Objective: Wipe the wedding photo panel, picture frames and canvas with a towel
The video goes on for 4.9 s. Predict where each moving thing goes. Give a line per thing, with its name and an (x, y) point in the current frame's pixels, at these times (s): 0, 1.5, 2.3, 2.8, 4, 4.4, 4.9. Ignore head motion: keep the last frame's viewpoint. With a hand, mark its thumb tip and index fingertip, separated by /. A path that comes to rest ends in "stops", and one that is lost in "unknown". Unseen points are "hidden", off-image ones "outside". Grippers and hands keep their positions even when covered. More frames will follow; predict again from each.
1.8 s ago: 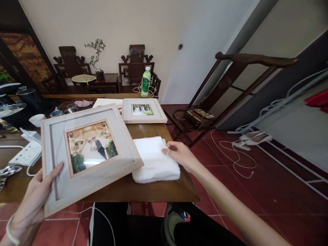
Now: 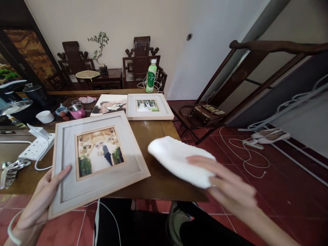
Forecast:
light wooden frame with wedding arch photo: (99, 152) (134, 155) (137, 153) (136, 152) (134, 149) stops
white folded towel: (182, 161) (172, 152) (159, 126) (155, 126) (159, 140) (160, 162) (156, 124)
left hand: (75, 170)/(71, 167) (111, 154)/(109, 156) (109, 154)/(109, 155) (108, 155)/(107, 143) (108, 149)/(119, 141) (111, 149)/(119, 141) (113, 149)/(119, 139)
right hand: (201, 176)/(194, 173) (175, 139)/(175, 134) (166, 132)/(155, 129) (167, 135)/(150, 132) (159, 155)/(145, 153) (159, 183)/(141, 175) (160, 136)/(144, 131)

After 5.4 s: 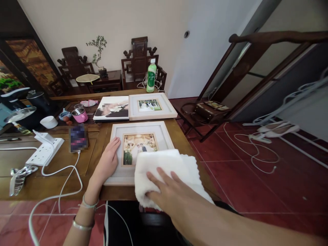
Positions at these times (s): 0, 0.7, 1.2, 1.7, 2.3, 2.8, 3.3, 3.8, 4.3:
white folded towel: (168, 176) (166, 134) (168, 159) (161, 125) (161, 156) (156, 119) (163, 173) (157, 117) (159, 170)
right hand: (168, 210)/(146, 195) (172, 150)/(153, 145) (176, 183)/(152, 175) (163, 140)/(149, 136) (165, 177)/(147, 174) (160, 131)/(144, 128) (175, 210)/(142, 192) (161, 129)/(144, 125) (153, 201)/(136, 189)

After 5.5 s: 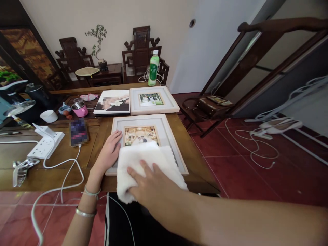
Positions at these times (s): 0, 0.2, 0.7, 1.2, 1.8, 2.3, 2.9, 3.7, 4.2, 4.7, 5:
white folded towel: (149, 169) (147, 163) (142, 119) (141, 150) (177, 134) (129, 118) (170, 123) (168, 151) (167, 118) (169, 156) (165, 150)
left hand: (120, 143)/(124, 134) (120, 142)/(125, 135) (119, 139)/(120, 129) (119, 139)/(121, 129) (120, 142)/(125, 134) (118, 142)/(127, 135) (116, 142)/(125, 136) stops
right hand: (147, 205)/(130, 190) (146, 190)/(129, 181) (139, 135)/(127, 129) (133, 172)/(127, 170) (181, 145)/(162, 145) (129, 131)/(119, 132) (173, 133)/(157, 134) (172, 174)/(150, 170) (165, 132)/(153, 131) (175, 187)/(151, 175) (166, 169)/(147, 165)

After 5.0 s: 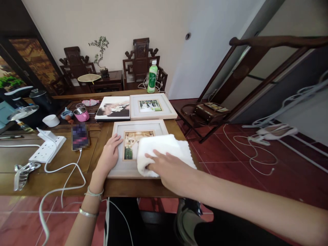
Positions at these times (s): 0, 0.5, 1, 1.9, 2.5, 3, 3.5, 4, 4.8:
white folded towel: (164, 155) (166, 138) (160, 160) (170, 154) (146, 122) (152, 124) (174, 138) (165, 138) (166, 166)
right hand: (165, 174)/(147, 170) (166, 157)/(152, 152) (163, 183)/(143, 177) (172, 179)/(155, 169) (147, 136)/(135, 133) (151, 135)/(143, 135) (178, 152)/(163, 155) (165, 152)/(151, 150) (173, 193)/(147, 184)

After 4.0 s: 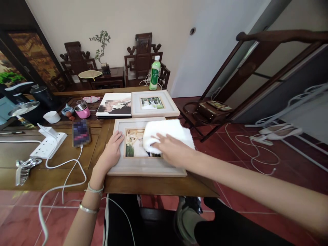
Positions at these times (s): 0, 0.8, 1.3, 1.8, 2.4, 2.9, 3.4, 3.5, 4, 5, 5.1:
white folded towel: (167, 136) (168, 164) (156, 117) (158, 163) (154, 119) (153, 159) (151, 119) (149, 127) (148, 147) (153, 149) (170, 150)
right hand: (167, 150)/(152, 148) (175, 191)/(148, 181) (159, 131)/(145, 130) (165, 184)/(139, 178) (157, 132)/(143, 131) (159, 193)/(133, 178) (152, 134)/(139, 132) (150, 142)/(137, 141) (154, 165)/(134, 164) (151, 172)/(140, 172) (166, 172)/(154, 173)

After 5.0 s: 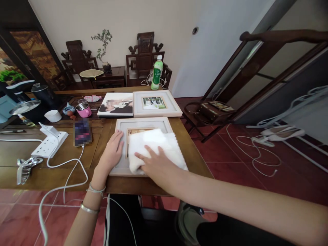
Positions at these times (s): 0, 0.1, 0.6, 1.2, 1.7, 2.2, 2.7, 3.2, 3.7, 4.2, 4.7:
white folded towel: (155, 150) (172, 151) (153, 142) (139, 119) (174, 122) (183, 157) (167, 120) (178, 164) (161, 118) (167, 162) (156, 123)
right hand: (153, 173)/(142, 172) (168, 172)/(156, 174) (154, 161)/(141, 162) (135, 133)/(129, 133) (173, 132)/(164, 136) (187, 174)/(173, 179) (165, 132)/(153, 129) (182, 192)/(157, 180) (168, 131)/(149, 130) (174, 190)/(148, 179) (161, 138)/(143, 135)

